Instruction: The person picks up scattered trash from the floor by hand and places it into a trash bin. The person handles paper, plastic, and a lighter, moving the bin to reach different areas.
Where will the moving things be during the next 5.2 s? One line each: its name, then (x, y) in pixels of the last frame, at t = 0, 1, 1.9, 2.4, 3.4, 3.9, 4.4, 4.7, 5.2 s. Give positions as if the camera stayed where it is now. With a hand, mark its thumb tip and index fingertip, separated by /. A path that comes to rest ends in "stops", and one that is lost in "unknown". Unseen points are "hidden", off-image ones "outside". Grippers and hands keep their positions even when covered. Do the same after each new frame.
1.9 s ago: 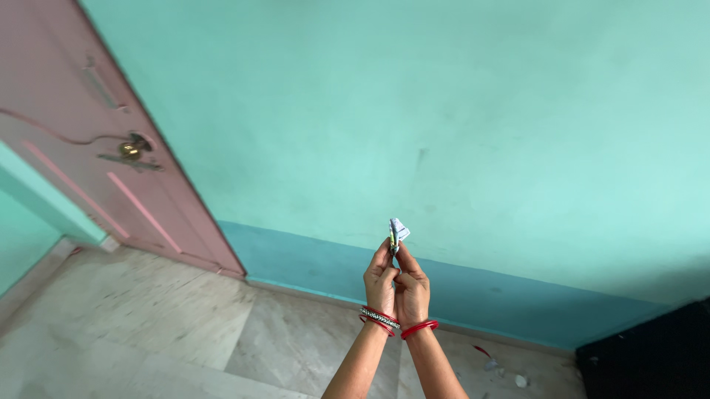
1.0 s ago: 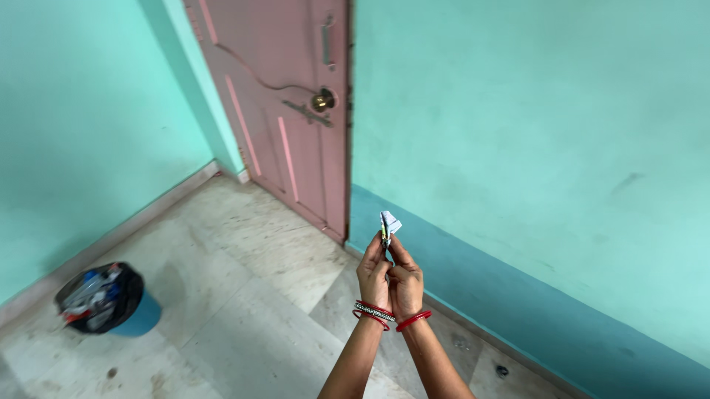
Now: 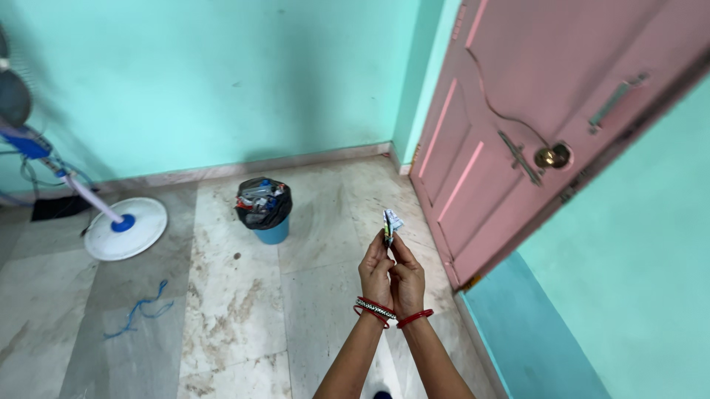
folded printed paper wrapper: (390, 224) (331, 169) (274, 132) (267, 120) (226, 155) (256, 187) (261, 197) stops
left hand: (390, 262)/(383, 230) (340, 206)/(329, 182) (290, 168)/(277, 150) (284, 153)/(268, 140) (248, 182)/(236, 178) (271, 204)/(266, 204) (273, 205)/(268, 209) (264, 232)/(256, 237) (290, 241)/(288, 245)
right hand: (390, 268)/(392, 233) (342, 211)/(337, 182) (291, 169)/(282, 149) (286, 152)/(274, 136) (245, 175)/(234, 168) (273, 202)/(267, 203) (279, 209)/(275, 210) (299, 198)/(297, 195) (305, 219)/(305, 219)

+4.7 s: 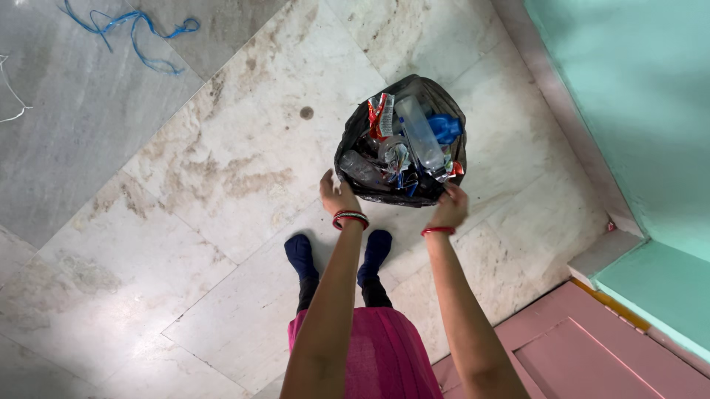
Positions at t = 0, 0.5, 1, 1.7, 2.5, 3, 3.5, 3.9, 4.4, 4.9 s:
blue trash bin with black liner: (401, 142) (405, 143) (411, 143) (416, 139) (319, 145) (108, 196) outside outside outside outside
left hand: (343, 181)/(330, 169) (363, 201)/(358, 193) (352, 195)/(354, 187) (348, 187)/(364, 179) (254, 251)/(279, 224) (131, 353)/(161, 327) outside outside outside outside
right hand: (444, 193)/(451, 183) (413, 204)/(414, 200) (413, 198)/(412, 195) (410, 211)/(414, 196) (366, 255)/(363, 206) (265, 302)/(240, 239) outside/(92, 365) outside outside outside

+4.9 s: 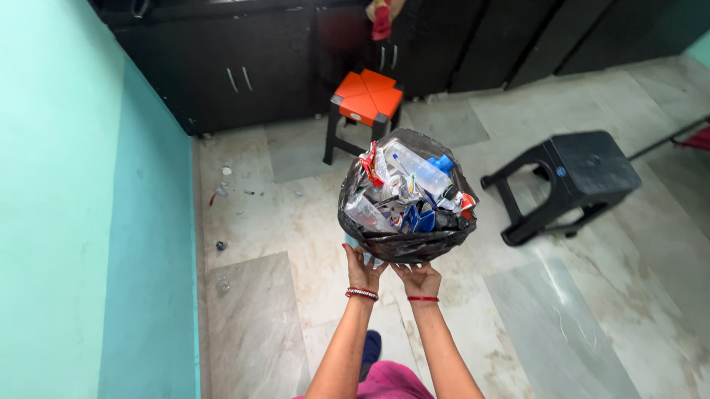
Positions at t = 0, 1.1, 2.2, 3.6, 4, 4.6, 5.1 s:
blue trash bin with black liner: (406, 198) (339, 137) (340, 179) stops
small crumpled white paper scrap: (297, 193) (297, 193) (297, 193) (297, 193) (297, 193) (299, 199) (278, 185)
left hand: (343, 245)/(362, 250) (296, 181)/(307, 179) (317, 206)/(323, 208) (290, 208)/(290, 203) (295, 204)/(295, 193) (303, 204)/(304, 195) (283, 185)/(281, 184)
right hand: (418, 270)/(415, 247) (350, 196)/(355, 182) (352, 225)/(355, 217) (303, 214)/(302, 210) (311, 202)/(313, 195) (307, 203)/(306, 194) (287, 186)/(286, 183)

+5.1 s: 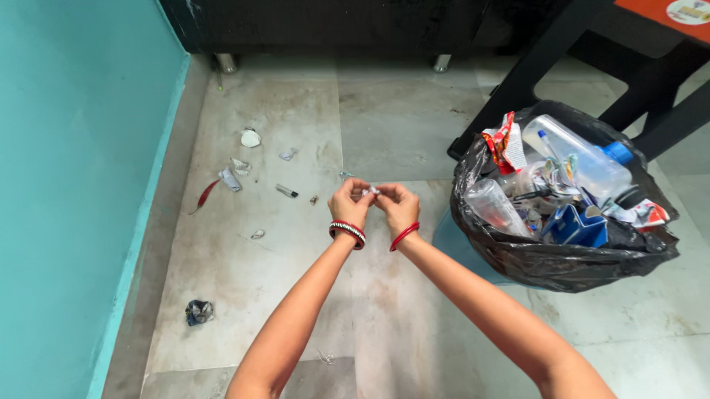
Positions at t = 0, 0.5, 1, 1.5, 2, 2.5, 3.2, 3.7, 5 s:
small crumpled white paper scrap: (371, 192) (475, 144) (491, 140) hidden hidden hidden hidden hidden hidden
clear plastic bottle: (577, 157) (577, 157) (577, 157) (577, 157) (577, 157) (570, 169) (512, 176) (538, 173) (538, 173)
left hand: (372, 192)/(367, 188) (454, 167)/(461, 143) (467, 155)/(474, 157) (472, 138)/(485, 126) (457, 138)/(478, 124) (467, 139)/(483, 124) (459, 139)/(482, 123) (477, 147)/(485, 126) (245, 220)/(251, 215)
right hand: (380, 195)/(378, 188) (477, 141)/(472, 133) (501, 140)/(489, 131) (496, 163)/(487, 159) (483, 182)/(475, 174) (560, 151)/(555, 128) (534, 176)/(498, 157) (535, 165)/(523, 153) (300, 230)/(289, 224)

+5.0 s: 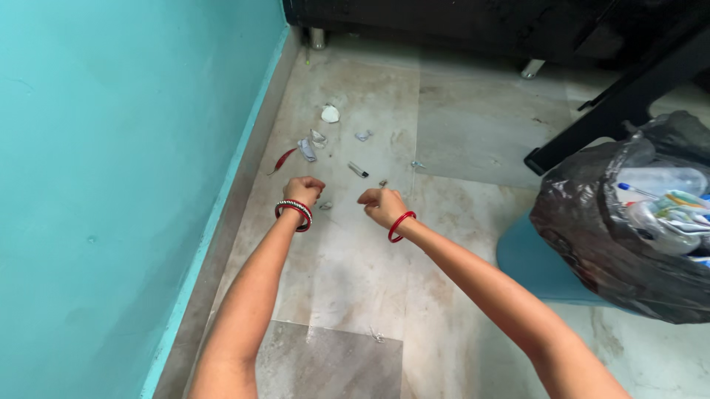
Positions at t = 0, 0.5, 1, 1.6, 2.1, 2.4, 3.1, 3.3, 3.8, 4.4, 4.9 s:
small whitish oval scrap: (325, 205) (325, 205) (342, 211) (355, 171) (423, 162) (550, 163) hidden hidden hidden hidden hidden
left hand: (317, 189)/(323, 186) (328, 210)/(331, 194) (343, 217)/(344, 212) (358, 177)/(357, 173) (423, 165)/(419, 160) (540, 164)/(526, 157) (664, 190)/(662, 155) (668, 184)/(669, 154) (526, 145)/(526, 137) (381, 251)/(381, 251) (360, 314)/(363, 310)
right hand: (371, 207)/(360, 200) (366, 224)/(355, 204) (358, 228)/(349, 200) (365, 197)/(364, 200) (433, 158)/(434, 166) (564, 115)/(558, 125) (707, 155)/(705, 157) (705, 162)/(699, 155) (625, 134)/(616, 115) (408, 274)/(400, 271) (375, 343)/(381, 322)

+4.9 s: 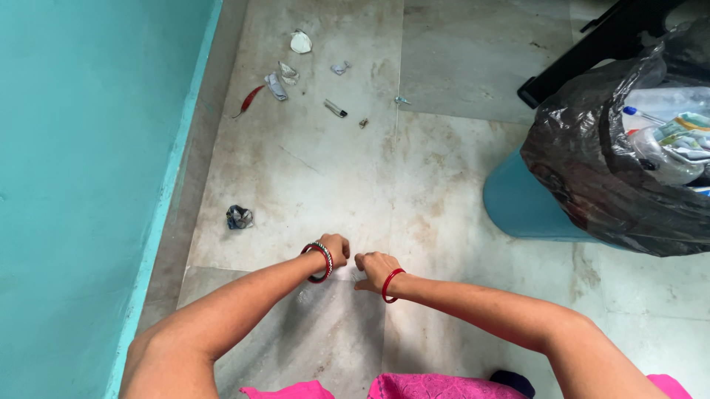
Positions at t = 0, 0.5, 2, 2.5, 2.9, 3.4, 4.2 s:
thin white plastic scrap: (357, 278) (355, 274) (414, 150) (539, 68) (682, 83) hidden hidden
left hand: (342, 261)/(346, 257) (353, 277)/(353, 269) (402, 152)/(404, 153) (526, 78)/(529, 50) (673, 102)/(664, 77) (602, 101)/(610, 97) (318, 155)/(319, 154)
right hand: (358, 288)/(363, 269) (362, 284)/(362, 278) (417, 147)/(412, 142) (548, 52)/(538, 50) (704, 66)/(688, 66) (644, 35)/(637, 32) (362, 182)/(353, 180)

